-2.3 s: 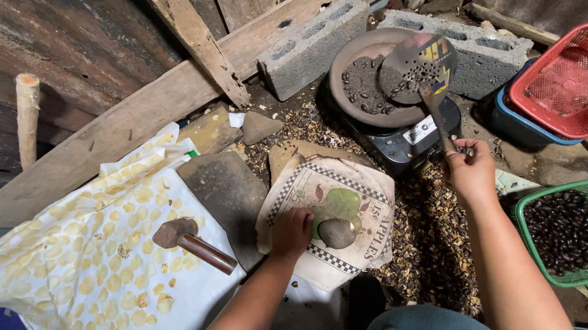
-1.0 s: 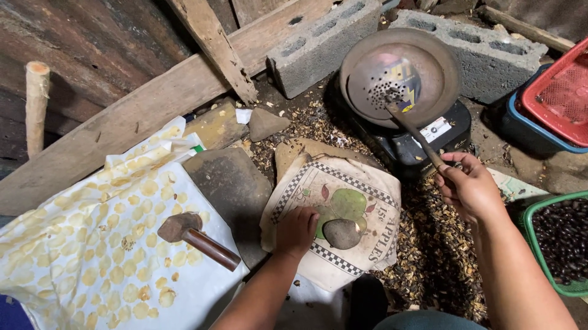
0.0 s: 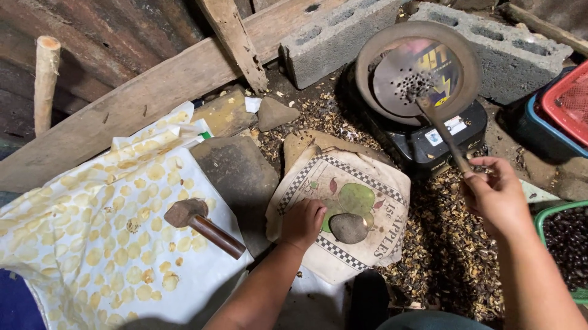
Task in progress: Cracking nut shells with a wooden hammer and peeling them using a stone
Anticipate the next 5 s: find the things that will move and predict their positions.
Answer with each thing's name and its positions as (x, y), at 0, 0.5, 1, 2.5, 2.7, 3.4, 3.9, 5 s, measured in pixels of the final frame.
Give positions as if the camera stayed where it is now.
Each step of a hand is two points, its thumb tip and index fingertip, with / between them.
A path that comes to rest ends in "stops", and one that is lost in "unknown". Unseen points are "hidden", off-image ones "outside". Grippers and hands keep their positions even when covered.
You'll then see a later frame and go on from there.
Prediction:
perforated metal skimmer with wooden handle: (421, 97) (378, 134) (430, 87) stops
smooth round grey stone: (348, 227) (348, 227) (348, 227) (375, 197) (374, 196) (372, 197) (372, 197) (364, 181)
small roasted nut: hidden (332, 176) hidden (330, 192) (330, 192) (331, 193) (331, 192) hidden
left hand: (324, 211)/(320, 209) (334, 203)/(325, 174) (328, 200)/(332, 192) (330, 196)/(330, 192) (329, 196)/(329, 192) (319, 196)/(319, 192) (330, 191)/(332, 186) (345, 216)/(329, 184)
right hand: (468, 176)/(469, 164) (465, 204)/(461, 188) (377, 200)/(371, 190) (371, 207)/(377, 185) (370, 207)/(377, 187) (371, 207)/(378, 186) (371, 208)/(378, 187) (363, 188)/(371, 168)

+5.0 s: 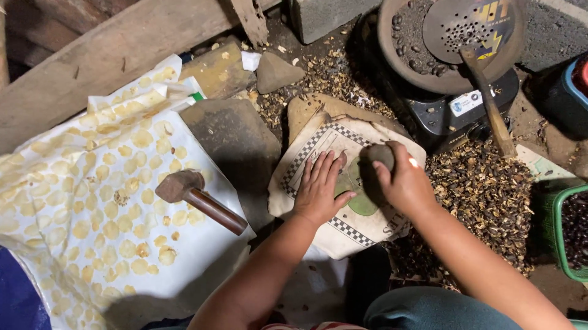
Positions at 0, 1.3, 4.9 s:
smooth round grey stone: (380, 158) (386, 175) (386, 175)
small roasted nut: hidden (332, 190) (366, 201)
left hand: (355, 194)/(340, 159) (327, 189)/(332, 185) unknown
right hand: (378, 166)/(388, 143) (431, 90)/(442, 72) (481, 133)/(486, 115)

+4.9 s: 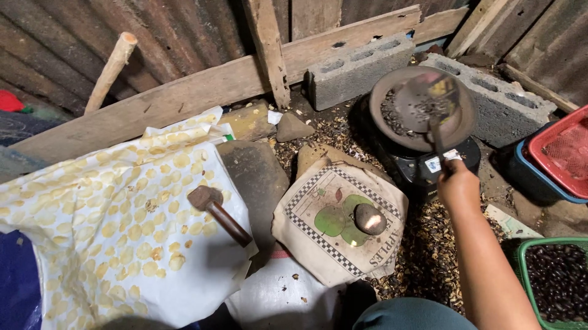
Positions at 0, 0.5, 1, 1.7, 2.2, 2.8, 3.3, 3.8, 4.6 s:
perforated metal skimmer with wooden handle: (433, 117) hidden hidden hidden hidden (452, 103) (482, 94) (431, 113) (428, 112)
white plastic sheet covered with yellow chips: (129, 215) (129, 215) (132, 225) (146, 215) (148, 204) (134, 201) stops
right hand: (445, 178)/(448, 164) (368, 130)/(365, 122) (222, 211)/(234, 196) (232, 233)/(237, 212) (254, 201)/(279, 196) (490, 130)/(514, 140) (486, 159)/(496, 137) (449, 156)/(445, 149) (448, 154)/(443, 146)

